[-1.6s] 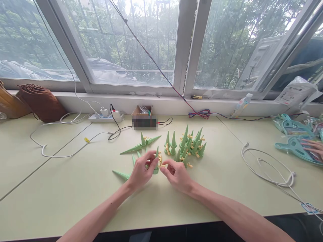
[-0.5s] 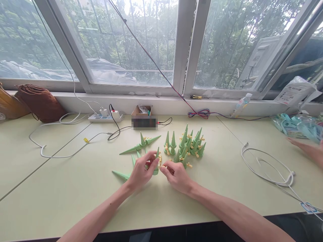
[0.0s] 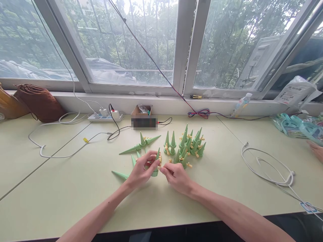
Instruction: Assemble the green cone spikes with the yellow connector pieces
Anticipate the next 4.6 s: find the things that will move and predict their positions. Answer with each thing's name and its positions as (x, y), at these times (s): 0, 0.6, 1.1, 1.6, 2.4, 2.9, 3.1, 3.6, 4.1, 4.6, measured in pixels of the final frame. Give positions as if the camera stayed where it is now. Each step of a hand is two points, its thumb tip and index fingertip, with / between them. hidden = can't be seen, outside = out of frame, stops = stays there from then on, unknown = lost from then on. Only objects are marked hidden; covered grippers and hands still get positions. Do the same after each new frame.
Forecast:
green cone spike: (156, 163) (156, 164) (157, 165) (158, 168) (158, 172) (159, 171) (159, 171) (160, 172) (162, 169) (163, 167)
left hand: (159, 161)/(161, 157) (160, 161)/(160, 159) (160, 161)/(161, 159) (162, 164)/(161, 165) (163, 165)/(162, 171) (163, 165)/(163, 168) (163, 166)/(162, 169) (163, 165)/(163, 169) (161, 163)/(161, 166) (157, 161)/(156, 168)
right hand: (162, 169)/(171, 177) (162, 168)/(171, 177) (162, 168)/(171, 178) (162, 168)/(164, 176) (160, 173)/(163, 177) (160, 171)/(163, 175) (161, 172)/(162, 174) (160, 171)/(163, 176) (162, 169)/(168, 174) (164, 168)/(166, 171)

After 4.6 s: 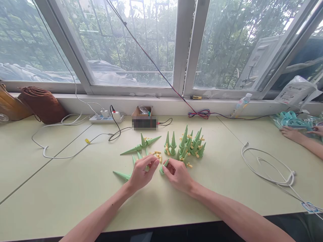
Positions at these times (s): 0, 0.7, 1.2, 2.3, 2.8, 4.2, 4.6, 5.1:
green cone spike: (164, 167) (163, 164) (165, 163) (169, 156) (167, 151) stops
green cone spike: (134, 161) (134, 161) (138, 169) (134, 165) (135, 160) (137, 161) (140, 161) (146, 158)
left hand: (158, 161)/(157, 168) (137, 157)/(137, 160) (140, 164)/(137, 168) (135, 158)/(135, 163) (136, 157)/(136, 159) (150, 153)/(151, 153) (151, 154)/(152, 151) (151, 152)/(153, 149)
right hand: (164, 168)/(167, 171) (164, 170)/(169, 173) (165, 168)/(167, 169) (168, 163)/(170, 151) (157, 179)/(153, 172) (162, 173)/(156, 162) (164, 172)/(156, 166) (165, 170)/(159, 171)

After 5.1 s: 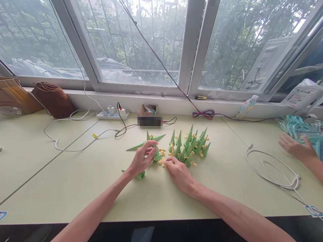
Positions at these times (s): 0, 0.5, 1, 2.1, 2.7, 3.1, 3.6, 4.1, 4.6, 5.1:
green cone spike: (153, 153) (155, 153) (157, 154) (161, 158) (161, 159) (162, 161) (163, 161) (164, 157) (165, 163) (164, 166)
yellow connector piece: (164, 163) (165, 162) (166, 160) (167, 159) (166, 161) (166, 161) (167, 160) (169, 158) stops
left hand: (156, 149)/(158, 146) (156, 145)/(155, 140) (159, 149)/(159, 142) (162, 154)/(163, 151) (163, 156)/(164, 152) (164, 159)/(165, 157) (164, 160)/(168, 160) (161, 153)/(165, 152) (165, 159)/(166, 159) (165, 164)/(167, 156)
right hand: (169, 167)/(163, 168) (170, 165)/(162, 166) (174, 159)/(168, 159) (173, 159)/(168, 159) (170, 160)/(167, 162) (169, 162)/(166, 164) (168, 160)/(167, 163) (172, 158)/(170, 161) stops

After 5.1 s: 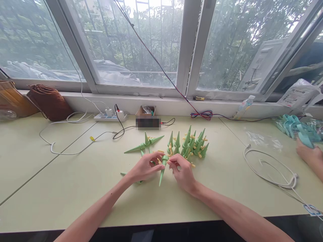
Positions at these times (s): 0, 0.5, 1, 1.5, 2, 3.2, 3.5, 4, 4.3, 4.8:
green cone spike: (163, 168) (163, 166) (164, 165) (164, 163) (166, 161) (166, 162) (167, 159) (165, 163) stops
left hand: (164, 165)/(166, 157) (165, 167)/(163, 161) (164, 167)/(165, 162) (165, 166)/(167, 159) (164, 167)/(166, 157) (164, 170)/(164, 164) (165, 168)/(162, 165) (165, 167)/(165, 168) (164, 165)/(167, 161) (164, 159)/(157, 170)

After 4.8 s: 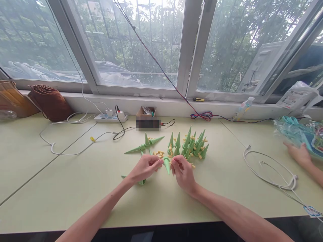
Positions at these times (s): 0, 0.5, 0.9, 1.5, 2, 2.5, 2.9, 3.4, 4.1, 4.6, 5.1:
left hand: (164, 160)/(157, 171) (166, 168)/(153, 169) (167, 171)/(160, 166) (168, 170)/(163, 164) (167, 170)/(166, 162) (164, 168)/(168, 164) (163, 167)/(167, 165) (162, 161)/(155, 172) (167, 172)/(162, 169) (165, 169)/(165, 169) (162, 159)/(158, 170)

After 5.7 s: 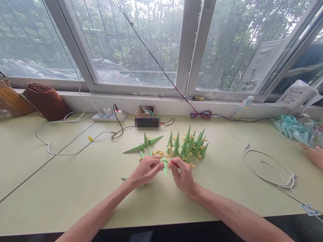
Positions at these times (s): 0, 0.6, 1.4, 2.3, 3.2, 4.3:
left hand: (164, 163)/(152, 172) (166, 169)/(153, 170) (167, 172)/(160, 167) (162, 166)/(166, 166) (165, 168)/(161, 171) (164, 165)/(167, 158)

